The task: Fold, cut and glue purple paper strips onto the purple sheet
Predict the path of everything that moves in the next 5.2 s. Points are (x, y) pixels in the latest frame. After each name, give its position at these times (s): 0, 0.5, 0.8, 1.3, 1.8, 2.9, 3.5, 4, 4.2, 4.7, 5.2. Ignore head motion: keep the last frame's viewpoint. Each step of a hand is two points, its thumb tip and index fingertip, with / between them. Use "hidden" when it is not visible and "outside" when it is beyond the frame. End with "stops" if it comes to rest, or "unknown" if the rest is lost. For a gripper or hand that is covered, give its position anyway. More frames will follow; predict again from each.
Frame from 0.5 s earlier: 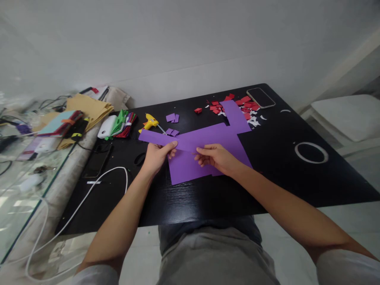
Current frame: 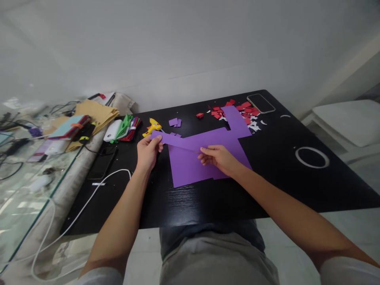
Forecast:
long purple paper strip: (180, 143) (188, 147) (197, 167) (204, 187) (188, 178) (185, 178) (183, 175) (181, 175) (180, 175) (179, 173) (178, 178)
left hand: (162, 137)/(160, 141) (163, 135)/(162, 142) (175, 143)/(171, 150) (192, 154)/(194, 152) (197, 157)/(189, 156) (195, 152)/(195, 161) (196, 152)/(195, 161) (198, 155)/(194, 162) (199, 158)/(193, 165) (199, 161)/(189, 167) (199, 157)/(193, 162)
right hand: (198, 149)/(200, 155) (196, 156)/(195, 157) (199, 149)/(189, 164) (195, 159)/(196, 161) (193, 156)/(199, 156) (192, 159)/(198, 155) (190, 167)/(195, 158) (193, 157)/(197, 155) (194, 155)/(196, 155) (194, 154)/(197, 153) (195, 154)/(195, 152)

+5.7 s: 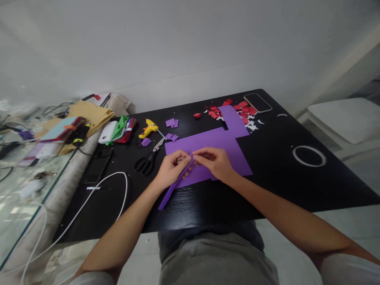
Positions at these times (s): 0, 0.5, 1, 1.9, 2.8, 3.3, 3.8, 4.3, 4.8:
right hand: (192, 158)/(192, 155) (191, 161)/(191, 157) (191, 162)/(192, 156) (192, 162)/(192, 158) (192, 163)/(193, 159) (191, 163)/(193, 160) (192, 163)/(193, 160) (191, 163)/(194, 162) (193, 163)/(195, 163)

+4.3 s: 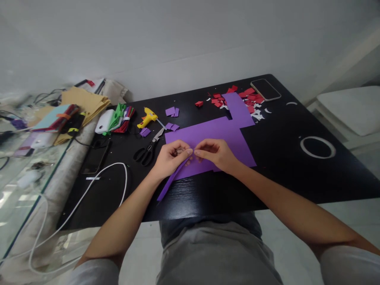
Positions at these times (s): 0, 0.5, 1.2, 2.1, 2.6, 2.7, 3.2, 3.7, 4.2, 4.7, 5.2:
long purple paper strip: (175, 173) (176, 174) (179, 169) (179, 169) (177, 172) (177, 171) (179, 168) (182, 162) stops
right hand: (193, 154)/(195, 153) (194, 153)/(196, 154) (196, 146)/(200, 148) (194, 147)/(198, 149) (192, 151)/(196, 153) (193, 149)/(195, 153) (192, 148)/(199, 152) (196, 144)/(199, 146) (194, 150)/(196, 148) (198, 145)/(200, 146) (196, 146)/(199, 146)

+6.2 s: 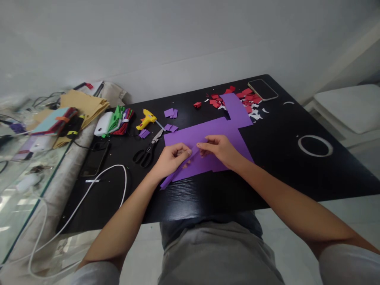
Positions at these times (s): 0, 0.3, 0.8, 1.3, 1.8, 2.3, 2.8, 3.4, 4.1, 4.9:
long purple paper strip: (183, 163) (184, 161) (186, 159) (187, 157) (190, 154) (197, 136) (183, 140) (206, 173) (204, 159) (202, 154)
left hand: (194, 152)/(190, 156) (194, 151)/(189, 155) (195, 150)/(189, 155) (195, 150)/(189, 156) (195, 151)/(189, 156) (185, 144)/(181, 147) (168, 132)/(165, 137) (203, 157)/(192, 160) (198, 142)/(196, 149) (202, 145)/(193, 150)
right hand: (195, 145)/(200, 148) (197, 141)/(202, 143) (190, 151)/(195, 154) (193, 147)/(196, 150) (196, 145)/(198, 150) (206, 131)/(208, 137) (196, 159)/(197, 157) (191, 151)/(195, 149) (194, 135)/(196, 138) (195, 135)/(197, 140)

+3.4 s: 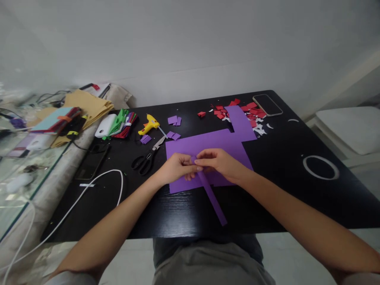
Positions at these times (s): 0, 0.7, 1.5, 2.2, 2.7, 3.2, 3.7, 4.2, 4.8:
long purple paper strip: (208, 188) (206, 172) (205, 167) (205, 170) (207, 168) (212, 167) stops
left hand: (205, 171)/(194, 172) (201, 153)/(198, 161) (204, 156)/(195, 161) (203, 156)/(199, 162) (199, 151)/(200, 147) (200, 154)/(201, 150) stops
right hand: (193, 163)/(197, 161) (198, 146)/(199, 149) (198, 146)/(200, 151) (197, 148)/(200, 151) (199, 149)/(201, 151) (199, 154)/(201, 153) stops

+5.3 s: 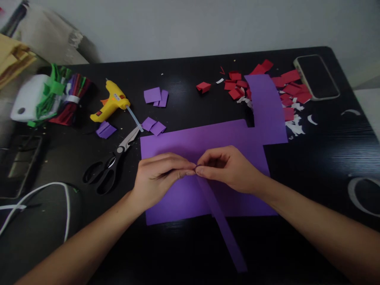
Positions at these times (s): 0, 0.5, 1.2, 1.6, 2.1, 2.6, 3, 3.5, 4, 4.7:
long purple paper strip: (218, 215) (218, 215) (213, 214) (210, 207) (211, 200) (216, 201) (212, 197) (216, 196) (220, 193) (222, 177)
left hand: (194, 172)/(198, 170) (193, 171)/(198, 171) (191, 167)/(188, 173) (186, 162)/(185, 168) (183, 156)/(182, 164) (182, 154)/(182, 163) (186, 154)/(182, 164) (192, 159)/(186, 164) (194, 168)/(190, 168) (197, 176)/(195, 173)
right hand: (193, 176)/(197, 173) (193, 178)/(197, 173) (191, 176)/(197, 174) (192, 169)/(196, 179) (193, 163)/(189, 177) (189, 168)/(188, 179) (187, 172)/(188, 183) (187, 173)/(188, 184) (194, 173)/(194, 186) (201, 175)/(205, 184)

